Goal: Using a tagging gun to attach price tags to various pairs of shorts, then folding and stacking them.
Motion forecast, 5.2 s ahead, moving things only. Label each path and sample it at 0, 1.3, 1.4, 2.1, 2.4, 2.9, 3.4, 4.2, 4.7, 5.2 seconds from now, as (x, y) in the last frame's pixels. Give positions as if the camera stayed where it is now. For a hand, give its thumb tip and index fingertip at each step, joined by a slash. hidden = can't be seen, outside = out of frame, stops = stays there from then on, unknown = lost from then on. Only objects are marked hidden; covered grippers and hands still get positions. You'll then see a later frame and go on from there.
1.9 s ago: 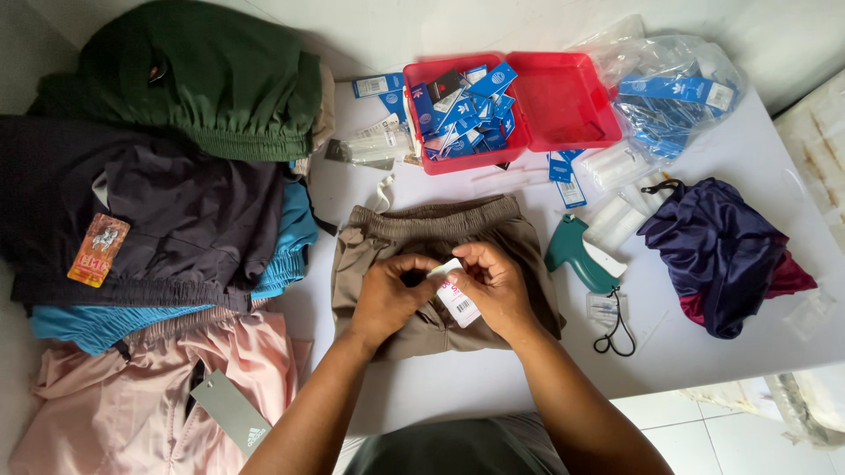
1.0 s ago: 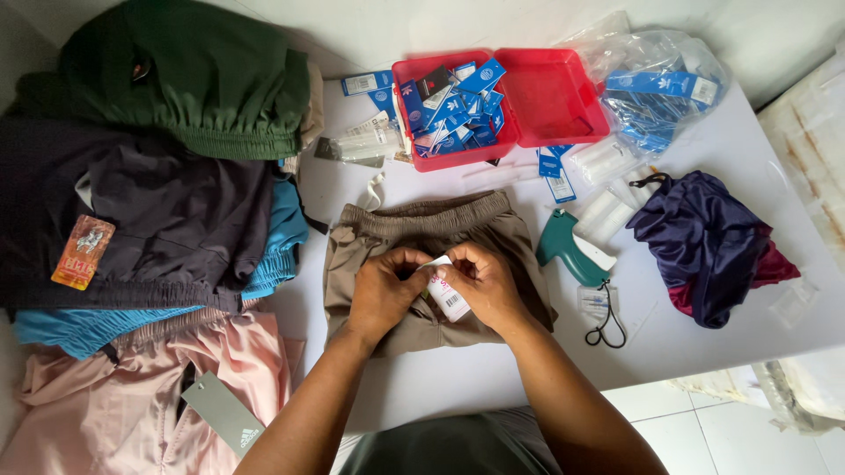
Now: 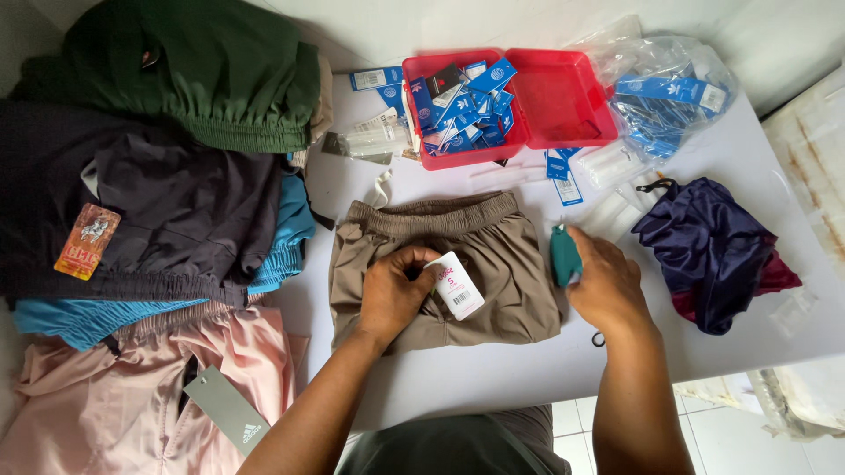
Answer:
white price tag with pink lettering: (456, 286) (446, 272) (445, 272) (443, 268) (445, 266) (445, 266) (445, 261) (448, 263) (444, 266) (441, 266)
teal tagging gun: (566, 256) (485, 285) (484, 286) (467, 290) (459, 304) (454, 302) (452, 301) (454, 302) (452, 308) (451, 309)
left hand: (435, 270)/(438, 258) (433, 264)/(436, 252) (433, 263)/(436, 251) (434, 264)/(437, 251) (438, 268)/(438, 255) (434, 269)/(440, 255) (432, 270)/(432, 257) (429, 272)/(430, 256) (429, 275)/(418, 249) (427, 273)/(414, 250)
right hand: (575, 286)/(571, 228) (467, 297)/(455, 298) (466, 297)/(456, 300) (467, 299)/(464, 264) (472, 302)/(464, 265) (465, 306)/(463, 279) (463, 299)/(463, 278) (456, 307)/(465, 281) (455, 301)/(458, 281) (454, 305)/(459, 285)

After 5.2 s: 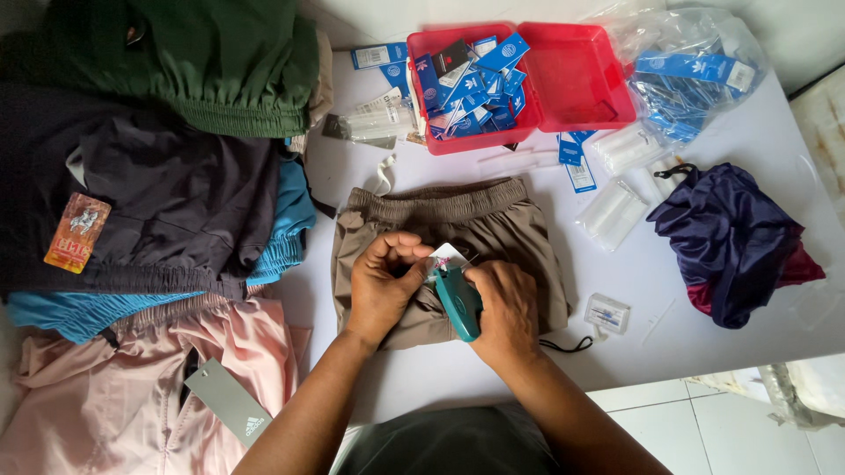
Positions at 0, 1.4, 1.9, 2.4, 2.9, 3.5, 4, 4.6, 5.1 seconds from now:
left hand: (433, 264)/(420, 239) (441, 274)/(413, 262) (436, 275)/(425, 255) (432, 278)/(443, 258) (425, 266)/(445, 262) (422, 269)/(440, 252) (425, 270)/(444, 260) (435, 265)/(441, 254) (432, 263)/(444, 262)

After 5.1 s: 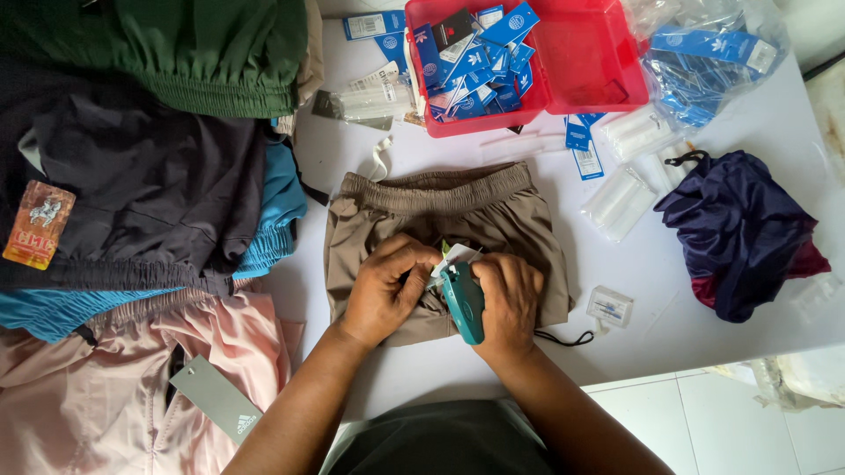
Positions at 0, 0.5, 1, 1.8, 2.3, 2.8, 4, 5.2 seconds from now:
teal tagging gun: (463, 302) (462, 299) (460, 298) (460, 296) (461, 296) (459, 296) (475, 299) (599, 203)
left hand: (432, 258)/(445, 257) (421, 260)/(434, 252) (435, 271)/(431, 248) (435, 268)/(414, 246) (435, 268)/(413, 253) (435, 268)/(415, 234) (419, 251)/(399, 220) (445, 294)/(411, 231)
right hand: (472, 284)/(472, 273) (472, 278)/(472, 273) (469, 278)/(470, 270) (468, 285)/(467, 271) (467, 283)/(468, 279) (466, 282)/(467, 276) (485, 277)/(479, 274) (601, 226)/(621, 195)

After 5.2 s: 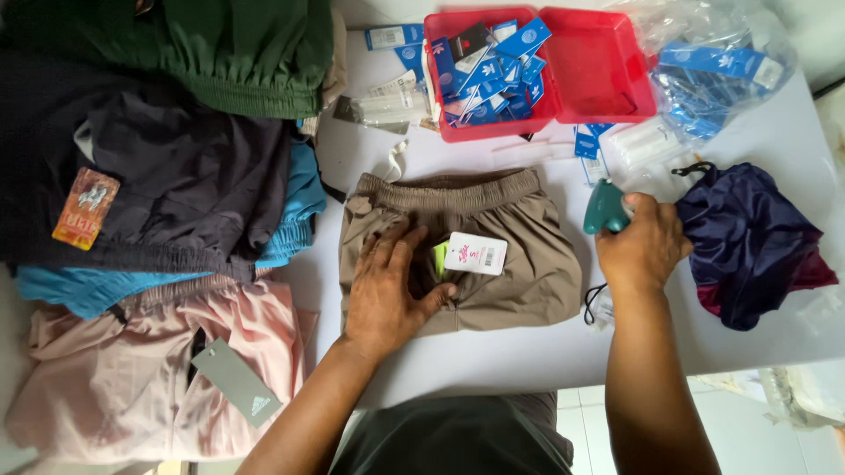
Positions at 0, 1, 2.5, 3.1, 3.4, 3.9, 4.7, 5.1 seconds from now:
white price tag with pink lettering: (475, 253) (475, 253) (483, 266) (490, 253) (483, 253) (483, 282) (492, 265) (496, 257)
left hand: (454, 290)/(423, 229) (439, 258)/(416, 219) (430, 254)/(433, 221) (440, 259)/(434, 197) (431, 250)/(421, 191) (453, 255)/(439, 202) (449, 271)/(444, 237) (455, 274)/(440, 231)
right hand: (608, 233)/(628, 203) (482, 250)/(496, 208) (483, 254)/(482, 234) (484, 242)/(480, 240) (484, 243)/(486, 227) (457, 277)/(460, 269) (501, 251)/(494, 243) (505, 249)/(498, 242)

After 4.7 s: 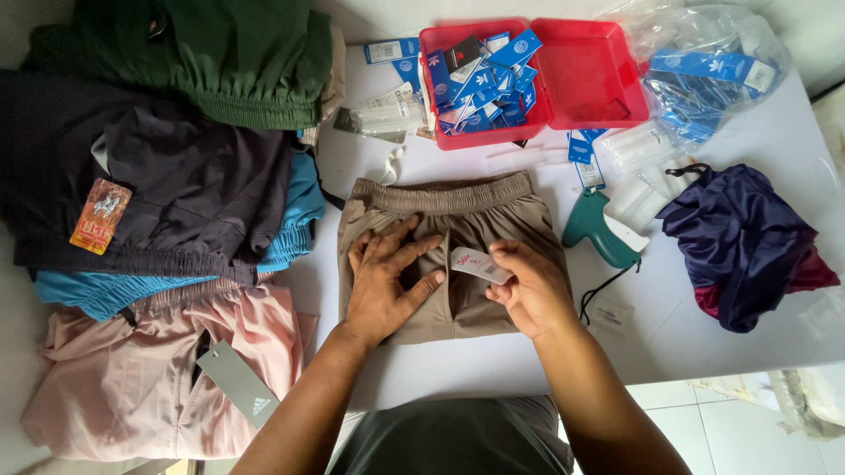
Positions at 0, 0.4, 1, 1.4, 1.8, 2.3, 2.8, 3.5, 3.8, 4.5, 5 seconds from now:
white price tag with pink lettering: (481, 265) (483, 257) (461, 263) stops
left hand: (444, 274)/(440, 240) (452, 276)/(437, 236) (455, 277)/(449, 226) (443, 290)/(442, 227) (429, 244)/(417, 194) (427, 245)/(413, 194) (425, 279)/(399, 226) (450, 298)/(436, 240) (449, 311)/(434, 239) (432, 293)/(430, 245) (460, 325)/(433, 248)
right hand: (498, 255)/(492, 247) (503, 253)/(495, 245) (462, 266)/(463, 232) (447, 266)/(466, 229) (464, 251)/(492, 200) (462, 251)/(495, 201) (473, 268)/(490, 224) (443, 290)/(460, 243) (446, 287)/(455, 241) (440, 303)/(447, 254) (475, 296)/(501, 243)

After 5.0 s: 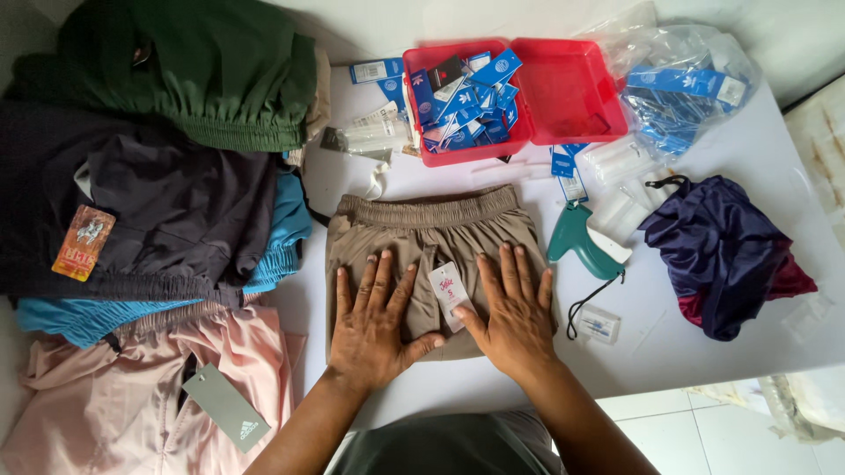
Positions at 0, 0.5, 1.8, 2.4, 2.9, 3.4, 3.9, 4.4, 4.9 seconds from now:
taupe brown shorts: (440, 276) (440, 276) (439, 293) stops
left hand: (443, 340)/(414, 264) (415, 370)/(399, 302) (360, 218)/(362, 207) (426, 279)/(407, 225) (430, 283)/(402, 224) (447, 310)/(410, 248) (447, 313)/(404, 247) (372, 264)/(329, 235) (373, 265)/(352, 270)
right hand: (458, 310)/(482, 256) (457, 336)/(470, 277) (469, 212)/(457, 202) (431, 281)/(455, 228) (448, 279)/(480, 227) (448, 312)/(476, 252) (450, 312)/(481, 255) (503, 284)/(537, 245) (509, 296)/(533, 269)

